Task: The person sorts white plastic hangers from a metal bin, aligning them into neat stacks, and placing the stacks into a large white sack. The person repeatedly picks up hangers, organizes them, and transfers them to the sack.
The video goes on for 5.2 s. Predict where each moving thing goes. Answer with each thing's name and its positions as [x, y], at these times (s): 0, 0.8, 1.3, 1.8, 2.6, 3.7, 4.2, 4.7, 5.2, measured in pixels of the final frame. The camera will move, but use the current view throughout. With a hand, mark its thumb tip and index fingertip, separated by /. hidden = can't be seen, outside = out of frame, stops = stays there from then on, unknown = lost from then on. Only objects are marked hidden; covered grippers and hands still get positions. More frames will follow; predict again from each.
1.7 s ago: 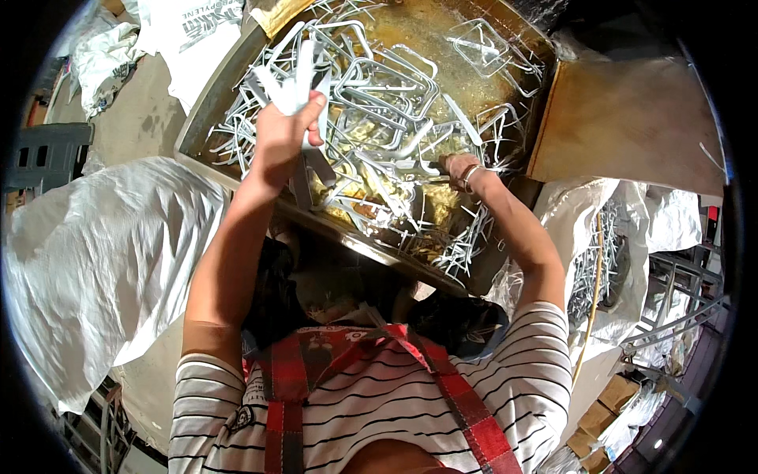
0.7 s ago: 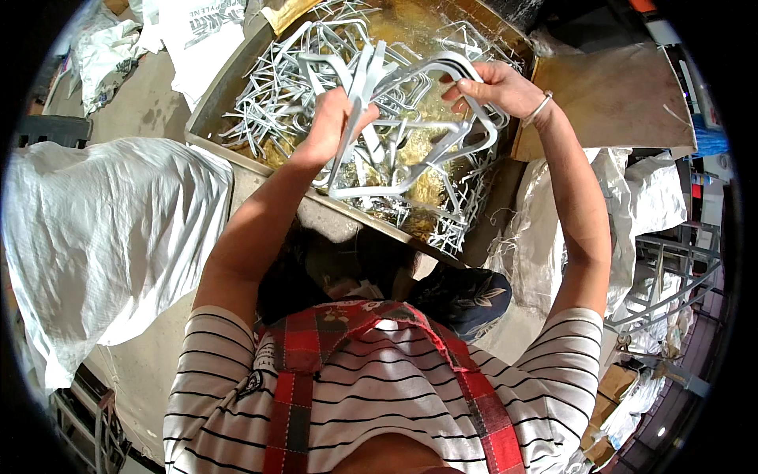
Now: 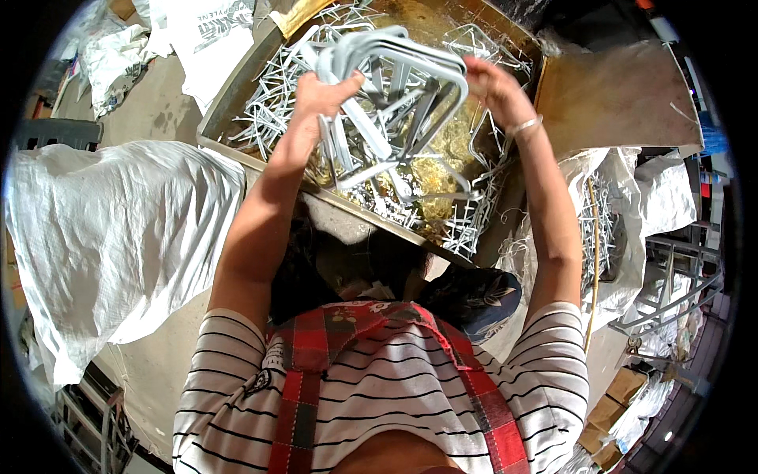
stack of white plastic hangers: [367, 95] [280, 77] [384, 101] [321, 72] [378, 100] [351, 83] [320, 72] [308, 70] [306, 67]
left hand: [359, 79]/[355, 72] [287, 54]/[286, 55] [398, 110]/[403, 99] [324, 70]/[324, 62] [382, 75]/[384, 80] [330, 61]/[335, 63] [284, 44]/[298, 47] [298, 46]/[297, 48] [278, 45]/[288, 46]
right hand: [480, 74]/[463, 60] [500, 130]/[502, 120] [420, 87]/[417, 46] [468, 123]/[474, 131] [409, 145]/[418, 143] [393, 140]/[391, 148] [404, 126]/[410, 94] [394, 134]/[415, 133] [416, 174]/[424, 167]

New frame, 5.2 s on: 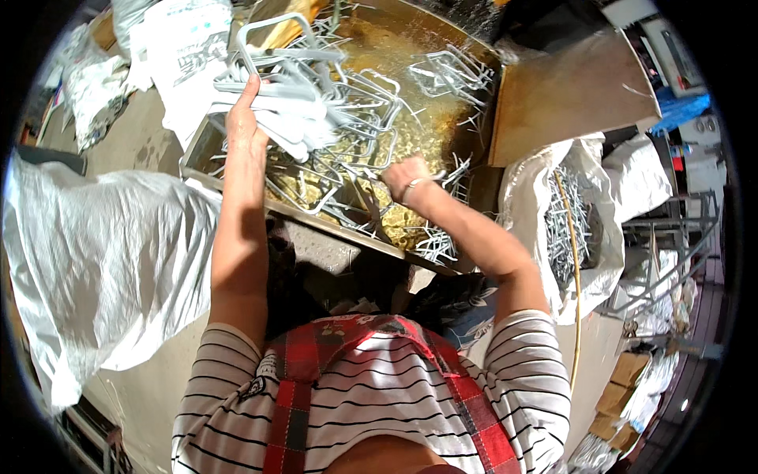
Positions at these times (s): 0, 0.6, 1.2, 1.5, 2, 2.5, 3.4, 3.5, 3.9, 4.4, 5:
stack of white plastic hangers: [282, 97] [356, 103] [377, 144] [362, 146] [369, 154] [376, 139] [347, 160] [346, 160] [403, 166] [411, 166] hidden
left hand: [256, 78]/[265, 79] [385, 146]/[376, 121] [388, 176]/[389, 152] [377, 166]/[376, 144] [350, 130]/[355, 132] [298, 88]/[340, 107] [300, 126]/[340, 109] [300, 125]/[342, 109] [282, 119]/[287, 118] [254, 101]/[293, 107] unknown
right hand: [389, 190]/[396, 183] [494, 143]/[487, 147] [416, 121]/[412, 120] [397, 117]/[393, 119] [433, 117]/[432, 119] [389, 190]/[395, 161] [372, 169]/[364, 164] [373, 170]/[367, 165] [423, 173]/[425, 179] [437, 164]/[440, 167] outside

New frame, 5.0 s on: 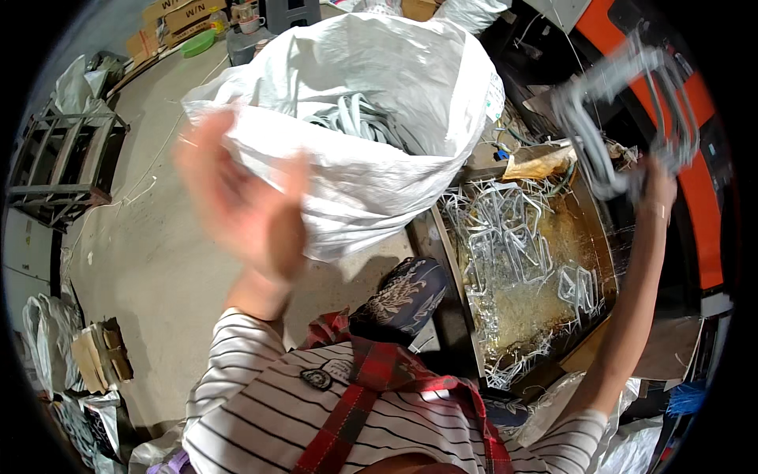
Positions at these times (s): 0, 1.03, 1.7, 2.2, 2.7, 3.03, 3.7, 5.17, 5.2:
stack of white plastic hangers: [628, 113] [337, 118] [427, 147] hidden hidden hidden hidden hidden hidden
stack of white plastic hangers: hidden hidden hidden hidden [529, 285] [541, 276] [504, 279] [523, 269] [526, 268]
large white woven sack: [349, 136] [339, 131] [352, 161] stops
left hand: [301, 154]/[223, 106] [209, 82]/[229, 92] [534, 246]/[524, 251] [531, 224]/[529, 227] [522, 223]/[520, 225] [519, 214]/[519, 216] [506, 194]/[507, 197] [529, 241]/[528, 246] [528, 242]/[528, 247]
right hand: [652, 153]/[647, 157] [342, 159]/[347, 156] [574, 258]/[575, 262] [518, 272]/[526, 271] [517, 286]/[521, 291] [524, 274]/[525, 285] [488, 267]/[506, 264] [532, 293]/[541, 295] [527, 295]/[537, 298]

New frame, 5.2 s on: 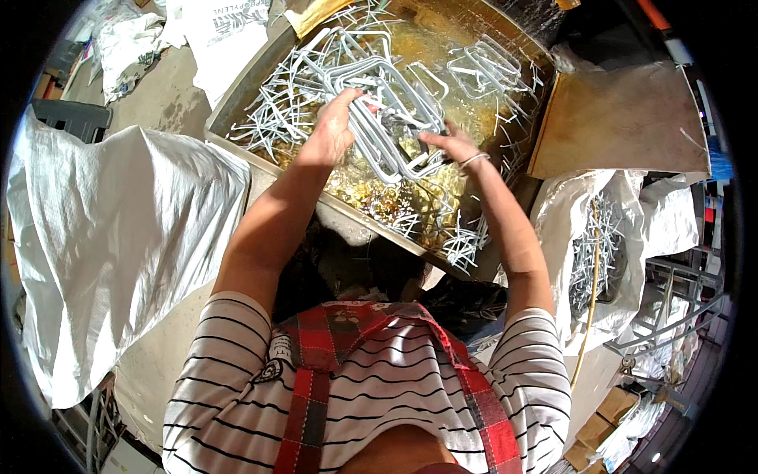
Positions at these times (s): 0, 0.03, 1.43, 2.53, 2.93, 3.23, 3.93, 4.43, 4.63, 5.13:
stack of white plastic hangers: [385, 118] [385, 118] [357, 89] [376, 97] [367, 99] [356, 97] [385, 81] [358, 90] [350, 92] [383, 113]
left hand: [358, 89]/[365, 92] [359, 90]/[367, 93] [345, 89]/[346, 83] [402, 94]/[404, 88] [392, 87]/[390, 89] [339, 56]/[348, 69] [396, 116]/[397, 101] [369, 75]/[372, 76] [375, 93]/[374, 90] [390, 103]/[392, 96]
right hand: [420, 135]/[442, 122] [417, 141]/[440, 128] [434, 131]/[459, 112] [464, 97]/[457, 81] [460, 57]/[485, 35] [393, 180]/[401, 155] [418, 132]/[429, 133] [441, 196]/[442, 186] [456, 160]/[465, 151] [411, 100]/[421, 91]

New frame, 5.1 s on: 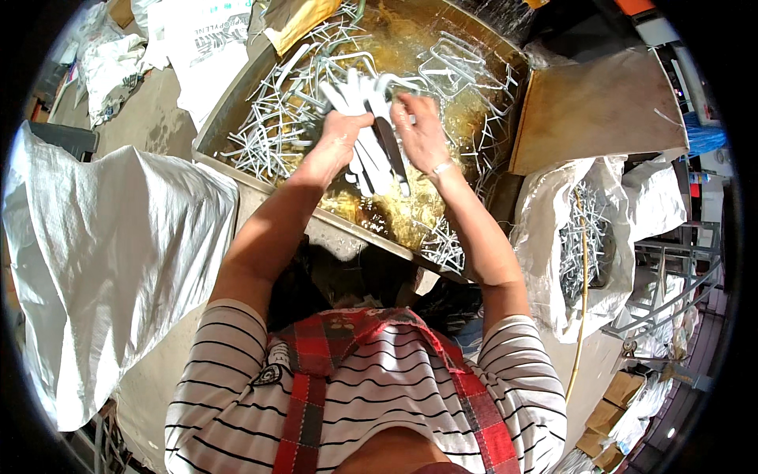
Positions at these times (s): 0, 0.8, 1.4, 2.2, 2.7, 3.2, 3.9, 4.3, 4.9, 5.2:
stack of white plastic hangers: [367, 124] [338, 96] [342, 96] [343, 90] [378, 94] [394, 114] [406, 125] [379, 146] [384, 159] [385, 160]
left hand: [373, 114]/[375, 108] [357, 106]/[354, 91] [320, 73]/[322, 77] [288, 65]/[300, 71] [386, 133]/[383, 117] [401, 171]/[405, 152] [305, 73]/[309, 75] [353, 86]/[379, 93] [347, 131]/[381, 112] [358, 128]/[382, 115]
right hand: [394, 110]/[402, 101] [439, 109]/[449, 108] [351, 182]/[371, 176] [381, 149]/[377, 146] [453, 95]/[422, 111] [442, 105]/[430, 103] [514, 142]/[503, 132] [388, 234]/[384, 203] [402, 164]/[398, 154] [401, 174]/[400, 171]

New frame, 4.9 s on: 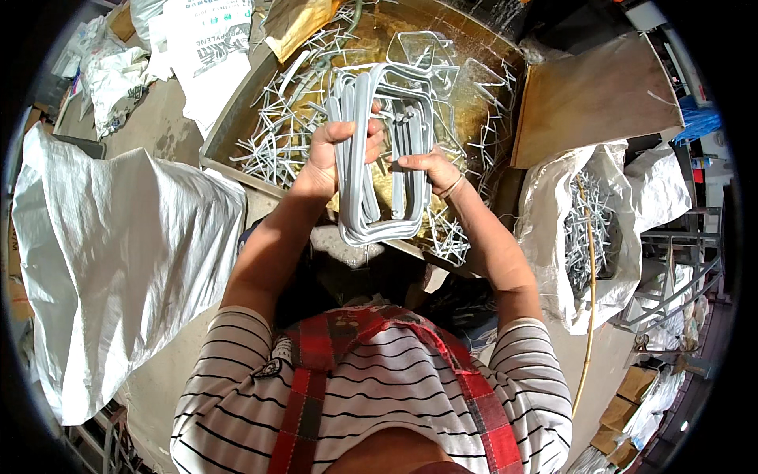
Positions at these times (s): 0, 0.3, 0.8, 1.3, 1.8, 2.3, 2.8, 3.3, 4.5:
stack of white plastic hangers: [381, 154] [384, 156] [406, 188] [428, 134] hidden [31, 260] [134, 198] [117, 225] hidden
large white woven sack: [118, 261] [118, 261] [118, 261] [118, 261] [118, 261] [110, 251] [116, 263] [110, 270] [134, 261]
left hand: [344, 127]/[375, 108] [355, 126]/[378, 112] [346, 202]/[341, 202] [402, 124]/[394, 128] unknown
right hand: [400, 160]/[396, 150] [401, 170]/[400, 168] [425, 190]/[428, 192] [452, 138]/[456, 140] outside [89, 141]/[106, 106] [58, 172]/[75, 161] [48, 194]/[64, 187] [356, 84]/[356, 75]

